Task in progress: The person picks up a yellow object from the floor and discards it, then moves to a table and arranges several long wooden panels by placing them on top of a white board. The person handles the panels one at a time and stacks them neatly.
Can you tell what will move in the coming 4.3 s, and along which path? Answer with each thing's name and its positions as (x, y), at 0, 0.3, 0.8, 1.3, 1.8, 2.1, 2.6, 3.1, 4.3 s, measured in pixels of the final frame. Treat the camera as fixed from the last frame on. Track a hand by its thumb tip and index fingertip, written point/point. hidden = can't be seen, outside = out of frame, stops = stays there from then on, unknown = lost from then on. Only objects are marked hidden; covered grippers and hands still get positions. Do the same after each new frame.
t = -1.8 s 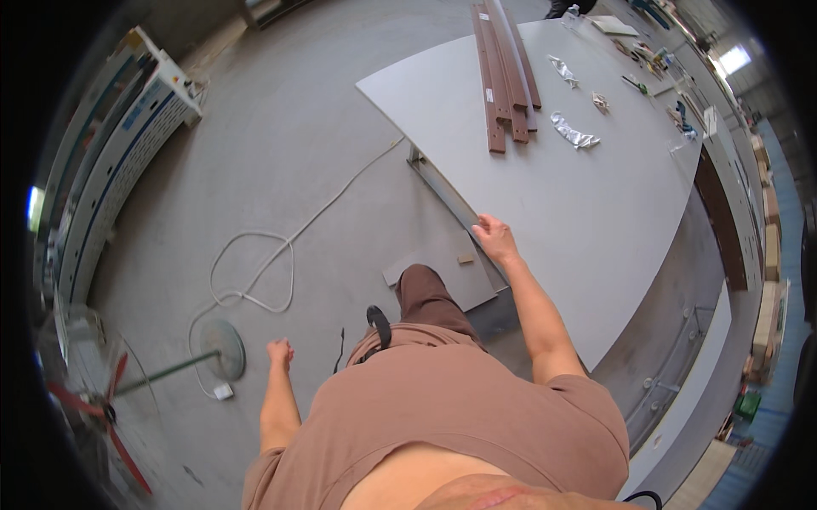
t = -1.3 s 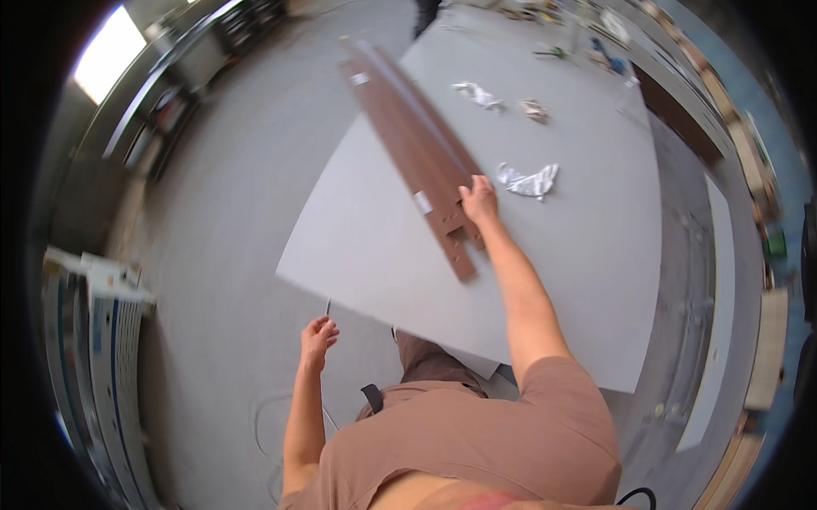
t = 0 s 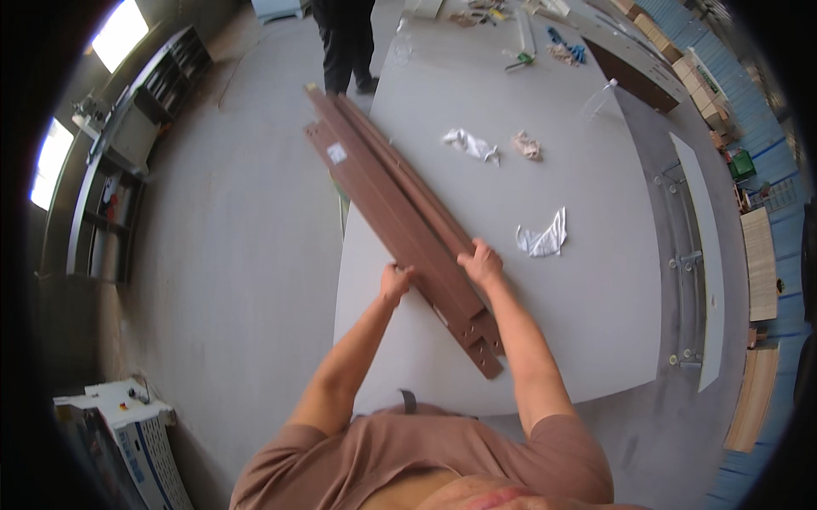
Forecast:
bundle of long brown wooden panels: (402, 217) (403, 223) (397, 206) (393, 210) (391, 238) (414, 218) (427, 243) (437, 277) (470, 302)
left hand: (413, 262)/(398, 258) (407, 210)/(402, 218) (414, 207)/(409, 212) (397, 226)/(382, 232) (395, 245)/(392, 251) (426, 242)/(420, 251) (428, 267)/(416, 278) (442, 318)/(429, 324) (414, 249)/(441, 252)
right hand: (461, 251)/(475, 235) (468, 252)/(478, 246) (459, 294)/(474, 274) (439, 295)/(458, 270) (420, 300)/(448, 261) (435, 304)/(470, 269) (435, 327)/(468, 293) (450, 375)/(482, 343) (467, 431)/(467, 408)

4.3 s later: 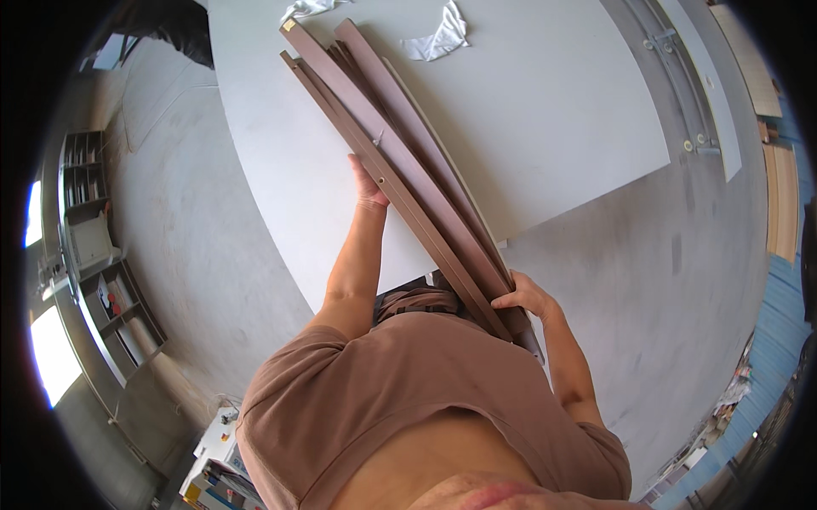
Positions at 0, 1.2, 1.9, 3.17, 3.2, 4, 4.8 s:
bundle of long brown wooden panels: (408, 178) (596, 91) (690, 75) outside outside outside hidden
left hand: (343, 157)/(376, 139) (547, 67)/(561, 66) (660, 40)/(654, 38) outside outside outside unknown
right hand: (494, 303)/(489, 276) (622, 257)/(615, 233) (712, 178)/(702, 165) (684, 46)/(667, 39) (683, 44)/(666, 38) outside outside

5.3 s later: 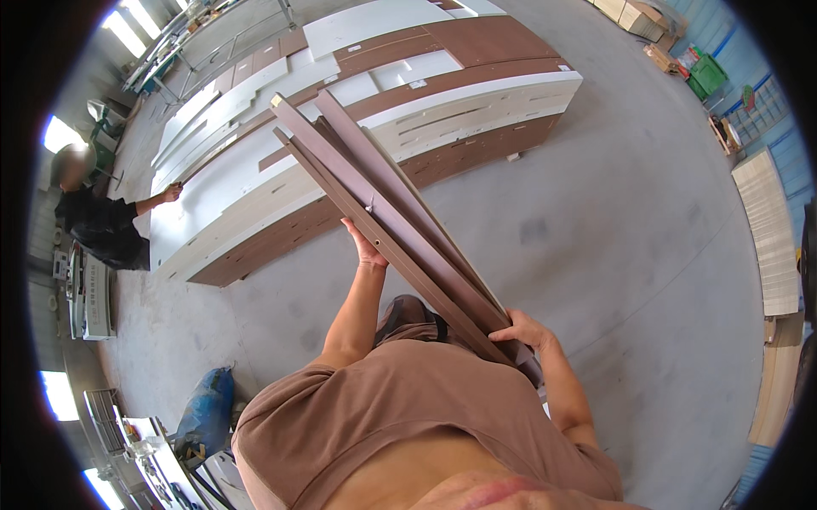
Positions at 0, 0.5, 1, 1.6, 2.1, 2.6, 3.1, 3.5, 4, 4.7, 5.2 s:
bundle of long brown wooden panels: (396, 223) (457, 129) (464, 98) (471, 91) (480, 92) (489, 97) (485, 99) (480, 104) (490, 91) (514, 98) (498, 64)
single long brown wooden strip: hidden hidden hidden hidden (466, 107) (468, 107) (471, 110) (467, 114) (492, 108) (450, 116) (402, 178)
left hand: (341, 216)/(371, 198) (412, 119)/(439, 116) (419, 89)/(442, 89) (427, 72)/(448, 81) (450, 79)/(446, 101) (473, 87)/(446, 105) (476, 92)/(449, 110) (477, 100)/(455, 113) (504, 102)/(486, 116) (456, 102)/(443, 112) (387, 157)/(383, 178)
right hand: (493, 333)/(489, 312) (533, 223)/(529, 217) (541, 168)/(533, 168) (543, 134)/(534, 140) (547, 127)/(540, 136) (551, 121)/(558, 127) (467, 75)/(463, 63) (469, 74)/(463, 70) (488, 71)/(488, 73) (614, 158)/(614, 147) (454, 122)/(452, 118)

